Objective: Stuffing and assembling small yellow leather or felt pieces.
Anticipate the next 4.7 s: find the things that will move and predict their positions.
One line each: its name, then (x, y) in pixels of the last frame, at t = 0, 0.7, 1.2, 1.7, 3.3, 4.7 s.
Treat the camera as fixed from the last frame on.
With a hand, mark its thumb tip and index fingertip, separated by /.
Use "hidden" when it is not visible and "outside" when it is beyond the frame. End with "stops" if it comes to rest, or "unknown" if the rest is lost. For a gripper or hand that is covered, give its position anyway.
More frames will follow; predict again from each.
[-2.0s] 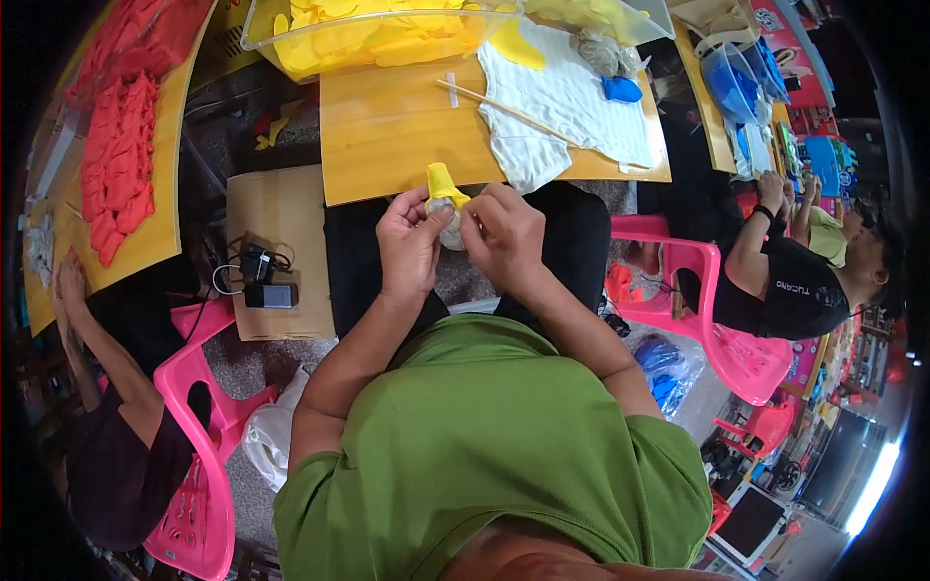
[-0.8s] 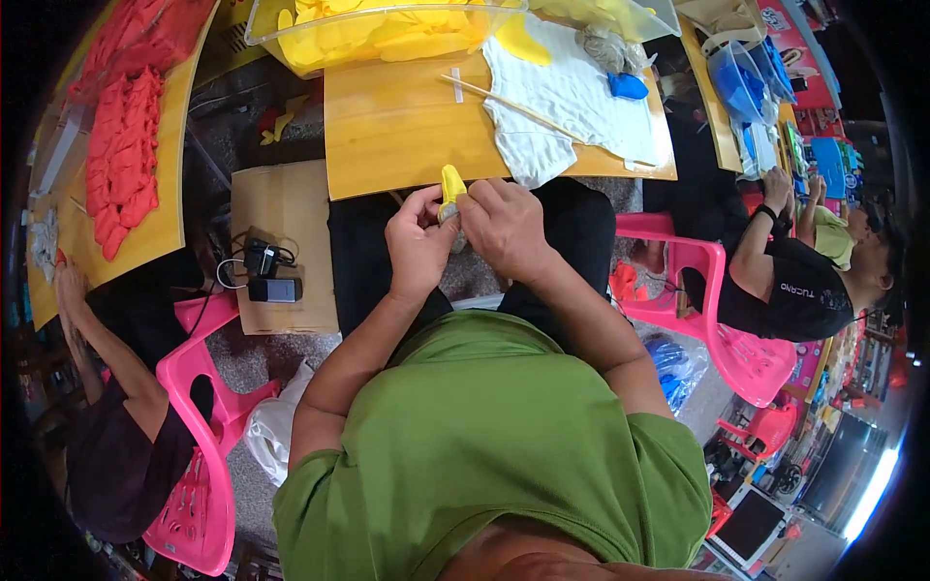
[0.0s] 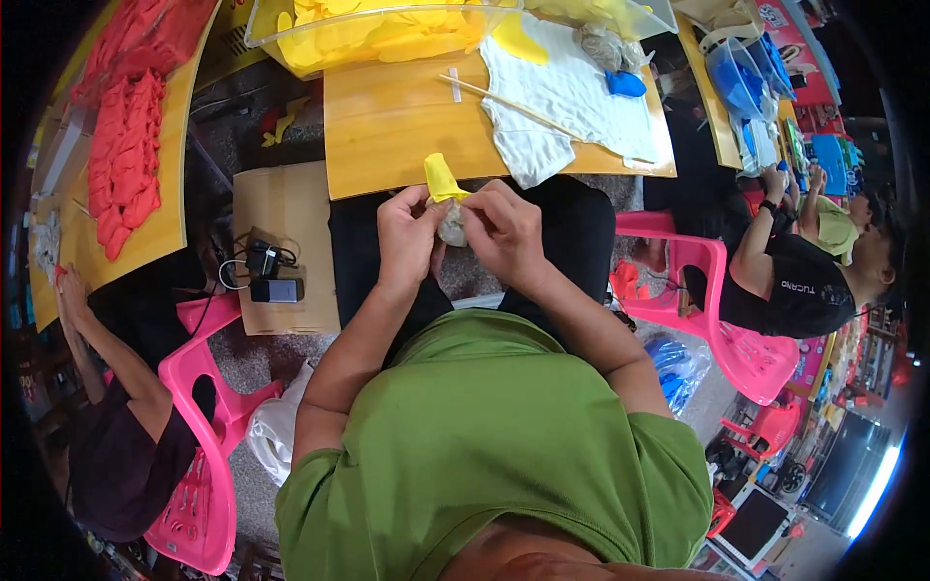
yellow fabric shell: (440, 177) (453, 180) (452, 179) (461, 180) (458, 126) (424, 127)
gray stuffing pouch: (452, 227) (444, 215) (455, 226) (459, 228) (456, 162) (441, 157)
left hand: (450, 195)/(452, 194) (448, 201)/(445, 199) (447, 196)/(457, 195) (456, 207)/(454, 202) (434, 144)/(429, 141) (434, 152)/(433, 153)
right hand: (469, 210)/(472, 204) (463, 223)/(469, 220) (468, 216)/(469, 211) (473, 220)/(479, 210) (464, 160)/(461, 152) (444, 142)/(455, 139)

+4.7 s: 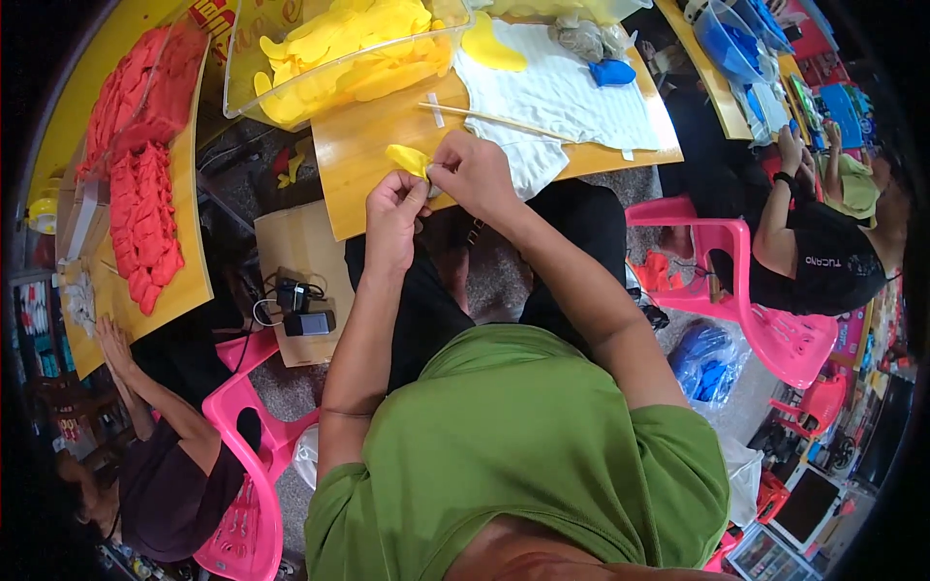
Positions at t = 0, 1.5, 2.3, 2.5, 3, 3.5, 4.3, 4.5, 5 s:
yellow fabric shell: (410, 160) (385, 181) (388, 180) (390, 183) (389, 182) (393, 183) (386, 181) (387, 178) (405, 188)
gray stuffing pouch: (432, 186) (409, 192) (406, 189) (406, 189) (404, 193) (403, 188) (402, 194) (400, 188) (401, 176)
left hand: (423, 182)/(422, 184) (398, 188)/(399, 192) (396, 185)/(397, 189) stops
right hand: (432, 171)/(443, 165) (414, 196)/(415, 186) (417, 187)/(405, 179) (414, 188)/(404, 177) (415, 190)/(407, 184) (410, 193)/(410, 183) (407, 191)/(404, 182) (409, 193)/(408, 187) (412, 197)/(425, 180)

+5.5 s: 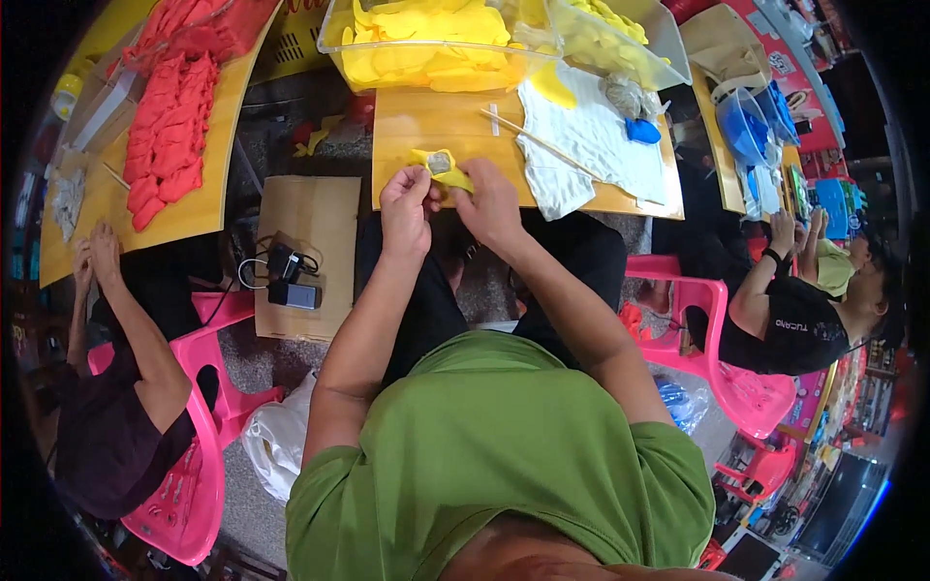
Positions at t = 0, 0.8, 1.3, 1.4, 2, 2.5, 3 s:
yellow fabric shell: (449, 174) (545, 174) (531, 225) (524, 227) (552, 212) (513, 256) (519, 244)
gray stuffing pouch: (439, 161) (525, 172) (522, 208) (522, 202) (594, 198) (514, 235) (515, 224)
left hand: (422, 168)/(426, 171) (437, 209)/(438, 218) (452, 207)/(457, 202) (473, 213)/(481, 192) (510, 258)/(498, 203) (490, 269)/(478, 217) (507, 252)/(494, 212)
right hand: (454, 189)/(463, 169) (550, 190)/(538, 176) (559, 214)/(551, 208) (556, 216)/(548, 211) (559, 220)/(561, 215) (550, 224)/(551, 229) (537, 242)/(543, 233)

